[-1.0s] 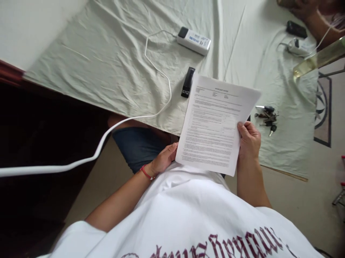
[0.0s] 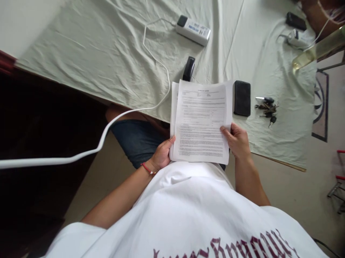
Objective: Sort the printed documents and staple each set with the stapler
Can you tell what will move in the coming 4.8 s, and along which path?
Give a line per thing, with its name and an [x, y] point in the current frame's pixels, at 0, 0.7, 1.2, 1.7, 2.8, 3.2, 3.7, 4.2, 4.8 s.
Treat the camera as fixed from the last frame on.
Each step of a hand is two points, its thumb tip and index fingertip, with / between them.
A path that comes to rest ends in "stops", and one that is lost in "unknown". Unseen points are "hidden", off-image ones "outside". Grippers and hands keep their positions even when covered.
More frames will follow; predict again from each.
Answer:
stack of printed documents: [201, 123] [215, 124] [206, 125] [225, 122] [211, 124] [207, 124] [242, 107] [239, 109] [209, 120]
left hand: [177, 137]/[184, 136] [183, 143]/[184, 141] [181, 140]/[183, 140] [179, 138]/[182, 137] [181, 140]/[182, 138] [177, 137]/[180, 138] [175, 136]/[180, 136] [175, 138]/[178, 137] [173, 134]/[180, 135]
right hand: [221, 128]/[222, 131] [241, 129]/[241, 127] [226, 133]/[226, 130] [250, 131]/[252, 126] [234, 130]/[231, 129] [226, 132]/[225, 127] [261, 126]/[266, 121] [252, 126]/[258, 120] [226, 130]/[227, 124]

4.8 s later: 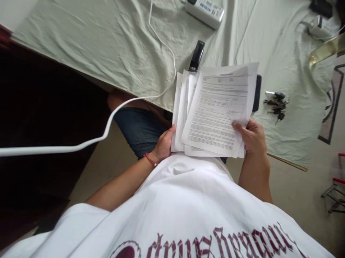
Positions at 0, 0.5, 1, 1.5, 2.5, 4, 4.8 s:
stack of printed documents: [215, 112] [211, 113] [214, 110] [211, 110] [206, 113] [202, 114] outside
left hand: [177, 124]/[183, 126] [181, 127]/[185, 127] [178, 125]/[184, 126] [178, 124]/[185, 124] [179, 126]/[186, 126] [190, 132]/[193, 129] [211, 80]/[210, 68]
right hand: [232, 123]/[233, 118] [228, 122]/[229, 117] [232, 120]/[234, 116] [228, 120]/[230, 114] [226, 120]/[228, 124] [224, 115]/[229, 107] [260, 80]/[267, 66]

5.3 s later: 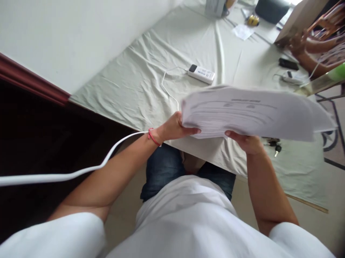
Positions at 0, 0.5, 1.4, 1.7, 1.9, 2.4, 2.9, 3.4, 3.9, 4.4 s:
stack of printed documents: [243, 115] [239, 91] [210, 140] [210, 140] [209, 139] [213, 141] [211, 142] [211, 150] [208, 150] [205, 148]
right hand: [226, 131]/[229, 118] [226, 128]/[227, 117] [230, 136]/[226, 135] [229, 137]/[225, 136] [235, 129]/[236, 123] [206, 107]/[200, 111] [200, 109]/[194, 111] [198, 112]/[198, 118] [199, 111]/[200, 117] [201, 110]/[201, 115]

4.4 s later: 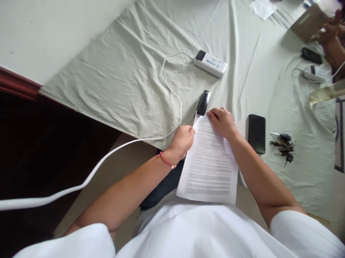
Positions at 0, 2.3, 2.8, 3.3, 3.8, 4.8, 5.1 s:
stack of printed documents: [211, 159] [210, 163] [207, 164] [211, 167] [223, 165] [208, 152] [210, 151]
left hand: [195, 129]/[196, 137] [196, 140]/[191, 147] [194, 145]/[186, 153] [197, 148]/[191, 154] [204, 190]/[206, 180] [199, 185]/[197, 169] [192, 172]/[195, 166]
right hand: [208, 112]/[207, 118] [193, 92]/[193, 87] [230, 150]/[229, 141] [236, 163]/[237, 152] [245, 174]/[240, 164] [235, 156]/[237, 156] [236, 154]/[236, 157]

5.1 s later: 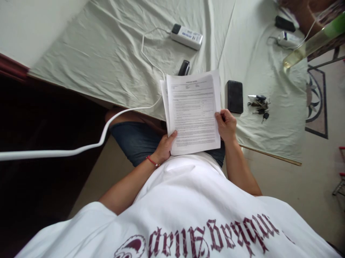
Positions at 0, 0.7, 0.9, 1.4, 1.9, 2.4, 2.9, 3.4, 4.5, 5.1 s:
stack of printed documents: [193, 114] [194, 114] [194, 115] [203, 119] [221, 112] [217, 111] [207, 118] [201, 118] [203, 120] [196, 119]
left hand: [178, 131]/[182, 131] [173, 131]/[175, 131] [177, 132]/[177, 130] [175, 129]/[178, 131] [172, 132]/[174, 133] [176, 133]/[178, 132] [178, 133]/[179, 131] [177, 131]/[180, 130] [175, 130]/[179, 132] [171, 129]/[178, 131]
right hand: [216, 113]/[217, 117] [216, 112]/[216, 115] [213, 115]/[217, 120] [226, 122]/[226, 125] [246, 118]/[247, 118] [242, 118]/[243, 119] [229, 121]/[228, 120] [220, 120]/[219, 120] [231, 119]/[231, 121] [219, 118]/[218, 121]

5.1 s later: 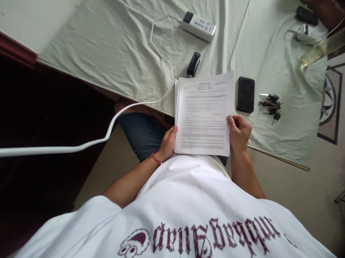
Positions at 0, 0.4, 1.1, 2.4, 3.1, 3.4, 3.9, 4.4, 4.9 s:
stack of printed documents: [204, 116] [201, 116] [201, 117] [208, 106] [229, 45] [229, 52] [230, 47] [203, 90] [207, 107]
left hand: [177, 125]/[184, 127] [181, 126]/[186, 126] [188, 131]/[190, 131] [192, 130]/[194, 128] [195, 89]/[191, 77] [199, 87]/[191, 67] [193, 77]/[189, 65] [180, 84]/[186, 88] [192, 87]/[195, 97]
right hand: [228, 117]/[227, 120] [225, 116]/[223, 120] [223, 120]/[226, 114] [223, 123]/[219, 121] [222, 103]/[221, 97] [219, 102]/[219, 94] [218, 99]/[217, 89] [222, 105]/[217, 112] [232, 93]/[226, 96]

